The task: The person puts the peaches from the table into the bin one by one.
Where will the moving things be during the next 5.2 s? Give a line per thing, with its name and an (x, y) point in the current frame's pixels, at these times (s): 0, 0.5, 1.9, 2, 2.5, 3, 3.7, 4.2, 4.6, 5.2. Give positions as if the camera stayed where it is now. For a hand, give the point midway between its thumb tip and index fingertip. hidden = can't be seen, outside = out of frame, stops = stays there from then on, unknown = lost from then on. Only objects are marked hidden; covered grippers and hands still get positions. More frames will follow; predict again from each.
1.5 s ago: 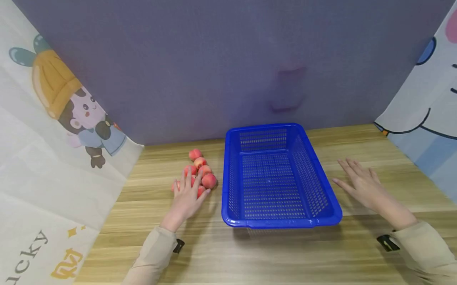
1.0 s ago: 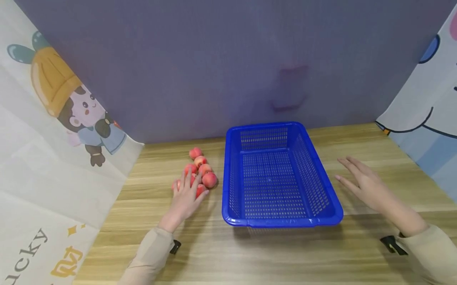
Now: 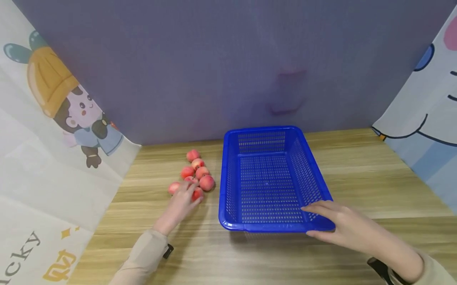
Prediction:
red-pink peach: (197, 194) (198, 194) (206, 169) (210, 165) (234, 148) (262, 144) (281, 140) (283, 145) (283, 148) (283, 150)
left hand: (201, 192) (202, 194) (213, 169) (217, 165) (241, 150) (270, 146) (289, 141) (291, 146) (290, 149) (290, 151)
right hand: (308, 224) (305, 233) stops

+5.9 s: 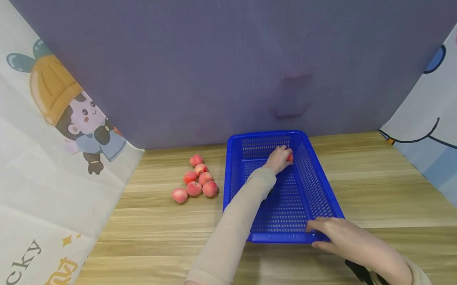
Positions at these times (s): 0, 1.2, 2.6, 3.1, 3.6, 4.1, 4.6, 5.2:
left hand: (296, 158) (292, 150) (273, 170) (248, 168) (224, 177) (218, 185) (217, 186) (216, 189)

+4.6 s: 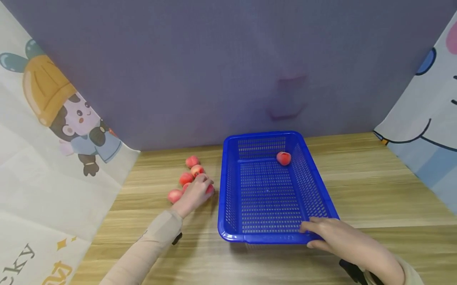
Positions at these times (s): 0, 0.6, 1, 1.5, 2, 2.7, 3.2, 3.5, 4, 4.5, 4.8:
red-pink peach: (209, 190) (209, 190) (210, 190) (209, 185) (209, 173) (220, 157) (242, 149) (254, 147) (273, 152) (285, 157) (288, 159)
left hand: (213, 187) (213, 190) (213, 191) (212, 185) (214, 175) (226, 158) (248, 151) (261, 149) (281, 154) (292, 159) (296, 161)

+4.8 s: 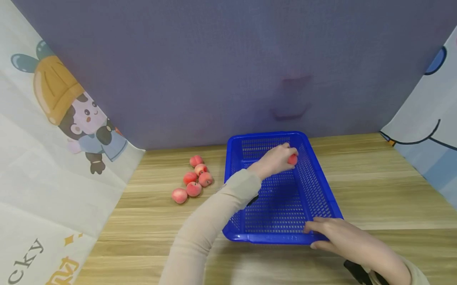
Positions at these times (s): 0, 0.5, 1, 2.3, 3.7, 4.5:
red-pink peach: (292, 159) (294, 162) (296, 165) (295, 172) stops
left hand: (300, 162) (302, 164) (303, 168) (301, 176) (304, 170) (303, 169)

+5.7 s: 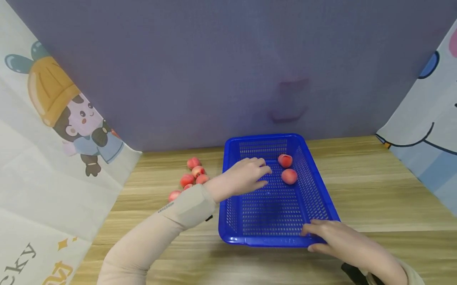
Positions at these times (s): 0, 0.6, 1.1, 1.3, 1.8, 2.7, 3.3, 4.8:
pale pink peach: (175, 196) (175, 196) (175, 196) (175, 196) (175, 196) (177, 196) (179, 197) (179, 186)
left hand: (272, 179) (239, 170) (212, 173) (201, 178) (187, 184) (182, 195) (183, 197) (182, 187)

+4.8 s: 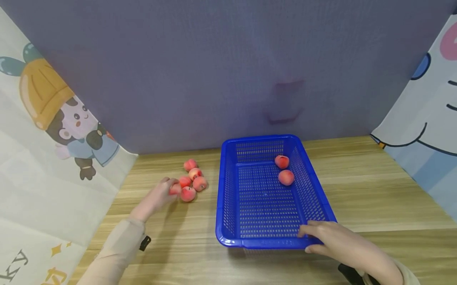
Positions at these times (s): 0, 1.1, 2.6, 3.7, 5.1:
pale pink peach: (175, 189) (206, 164) (265, 161) (289, 184) (294, 200)
left hand: (179, 189) (211, 164) (273, 162) (296, 186) (300, 204)

